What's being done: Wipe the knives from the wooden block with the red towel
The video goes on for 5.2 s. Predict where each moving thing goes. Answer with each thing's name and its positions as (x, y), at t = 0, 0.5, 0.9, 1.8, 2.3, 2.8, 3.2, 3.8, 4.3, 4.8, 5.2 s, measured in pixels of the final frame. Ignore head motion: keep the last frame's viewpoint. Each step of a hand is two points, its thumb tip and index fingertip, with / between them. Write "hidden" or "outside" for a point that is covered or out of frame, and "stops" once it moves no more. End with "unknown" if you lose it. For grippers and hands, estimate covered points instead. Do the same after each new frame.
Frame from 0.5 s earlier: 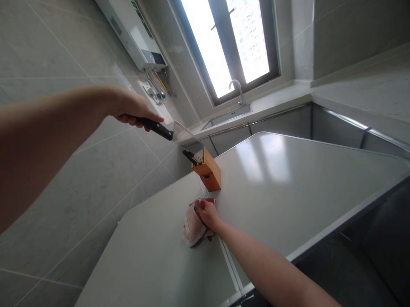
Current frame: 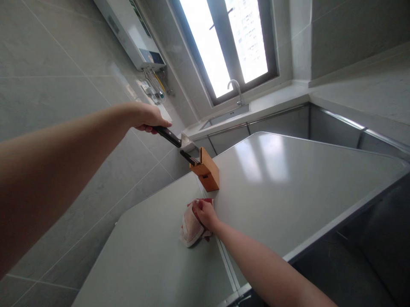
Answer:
black-handled cleaver: (184, 144) (194, 153) stops
red towel: (193, 223) (194, 223) (194, 223) (195, 221) (196, 219) (196, 220) (192, 222) (195, 232) (199, 230) (198, 231) (203, 226)
left hand: (174, 127)/(160, 132) (192, 139)/(186, 140) (197, 139)/(191, 142) (166, 241)/(168, 229) unknown

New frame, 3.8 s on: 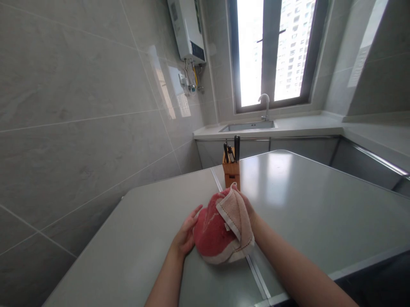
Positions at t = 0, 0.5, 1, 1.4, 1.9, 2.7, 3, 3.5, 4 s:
red towel: (222, 227) (221, 226) (218, 227) (224, 223) (221, 224) (217, 227) (215, 226) (212, 232) (224, 223)
left hand: (199, 218)/(202, 206) (197, 216)/(197, 208) (193, 212)/(190, 205) (192, 212)/(189, 209) (198, 213)/(202, 209) (203, 215)/(202, 213) (199, 214)/(199, 208) (195, 218)/(197, 208) (202, 215)/(196, 203)
right hand: (231, 185)/(220, 197) (241, 192)/(240, 195) (240, 224)/(239, 205) (255, 215)/(260, 217) (240, 207)/(238, 205) (215, 212)/(212, 210) (222, 206)/(220, 194) (218, 216)/(216, 195) (231, 205)/(228, 194)

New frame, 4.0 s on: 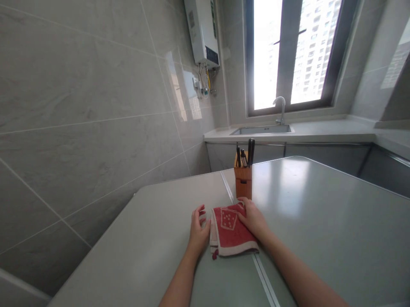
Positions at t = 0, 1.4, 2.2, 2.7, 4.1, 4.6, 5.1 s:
black-handled cleaver: (251, 153) (251, 153) (251, 153) (248, 152) hidden (108, 183) (108, 183)
left hand: (210, 219)/(204, 206) (228, 208)/(220, 191) (253, 169)/(238, 163) (250, 166)/(237, 161) unknown
right hand: (241, 211)/(238, 199) (247, 202)/(249, 211) (246, 202)/(245, 209) (245, 202)/(245, 209) (245, 203)/(248, 212) stops

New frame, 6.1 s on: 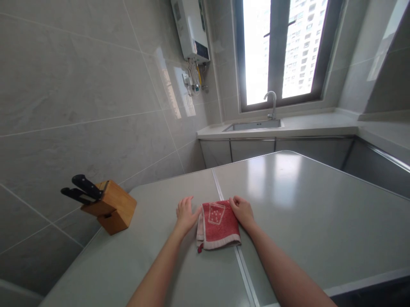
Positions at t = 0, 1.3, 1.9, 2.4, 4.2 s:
red towel: (218, 225) (205, 237) (207, 233) (208, 232) (81, 283)
left hand: (199, 205)/(194, 196) (194, 213)/(194, 209) (192, 217)/(189, 205) (196, 220)/(195, 213) (127, 231)/(120, 222)

